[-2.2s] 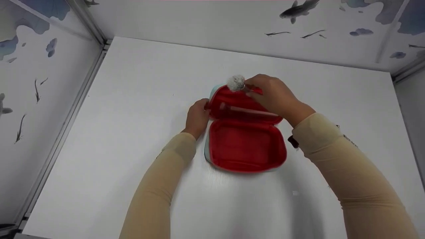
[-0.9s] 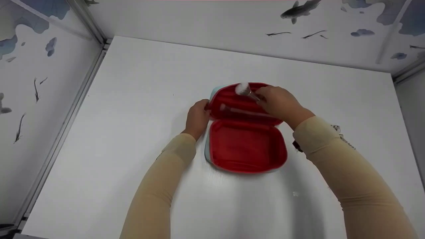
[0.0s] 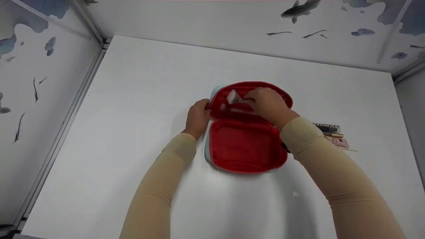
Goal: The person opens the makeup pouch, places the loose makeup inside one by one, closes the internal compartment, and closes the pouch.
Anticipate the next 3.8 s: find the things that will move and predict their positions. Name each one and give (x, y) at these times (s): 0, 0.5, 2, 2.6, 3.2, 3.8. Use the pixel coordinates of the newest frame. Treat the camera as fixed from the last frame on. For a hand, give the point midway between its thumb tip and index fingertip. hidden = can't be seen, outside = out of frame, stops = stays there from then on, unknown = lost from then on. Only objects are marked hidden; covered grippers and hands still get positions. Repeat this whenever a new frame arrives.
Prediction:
right hand: (247, 104) (251, 108) (250, 103) (284, 115) (306, 131) (312, 142)

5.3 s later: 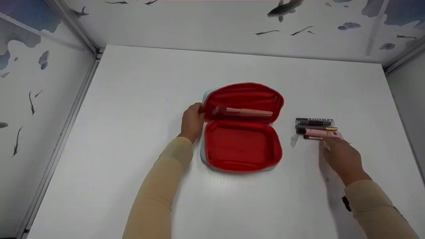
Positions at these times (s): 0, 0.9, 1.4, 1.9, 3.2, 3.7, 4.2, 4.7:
thin pink eyeshadow brush: (325, 139) (323, 141) (323, 141) (321, 140) (306, 122) (282, 113) (262, 102) (252, 100)
right hand: (323, 144) (323, 145) (320, 144) (320, 142) (300, 123) (277, 112) (256, 104) (245, 100)

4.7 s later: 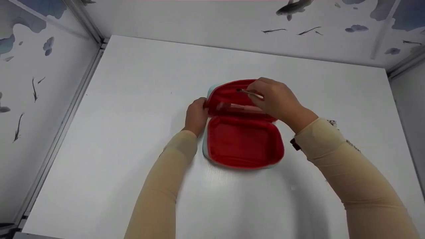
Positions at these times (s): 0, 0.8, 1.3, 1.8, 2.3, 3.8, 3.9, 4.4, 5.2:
thin pink eyeshadow brush: (258, 96) (249, 96) (251, 99) (249, 101) (248, 104) (254, 101) stops
right hand: (251, 96) (245, 97) (249, 101) (249, 103) (249, 105) (263, 99) (268, 100) (285, 106) (284, 111)

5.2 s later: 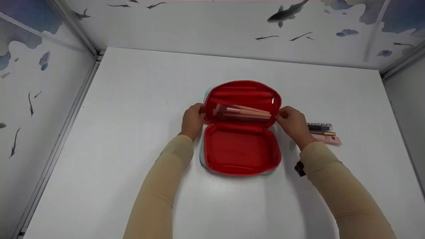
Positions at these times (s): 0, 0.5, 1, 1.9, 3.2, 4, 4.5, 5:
left hand: (209, 112) (209, 111) (209, 111) (209, 119) (212, 151) (211, 155) stops
right hand: (280, 116) (278, 115) (277, 115) (279, 120) (319, 140) (322, 139) (319, 139) (317, 138)

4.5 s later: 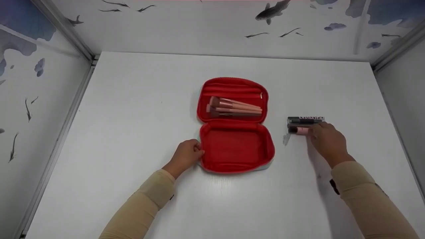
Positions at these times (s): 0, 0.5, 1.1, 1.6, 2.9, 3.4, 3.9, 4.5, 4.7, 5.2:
pink tube with black cap: (310, 131) (309, 133) (307, 133) (303, 132) (248, 141) (235, 151) (233, 157) (233, 162) stops
right hand: (312, 132) (309, 132) (307, 134) (304, 134) (252, 143) (238, 155) (237, 164) (237, 165) stops

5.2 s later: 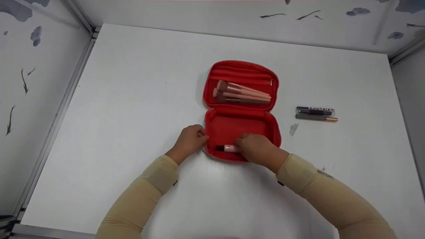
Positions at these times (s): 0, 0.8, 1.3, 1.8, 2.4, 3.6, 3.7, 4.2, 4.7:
right hand: (244, 154) (243, 148) (262, 132) (283, 124) (301, 122) (314, 119) stops

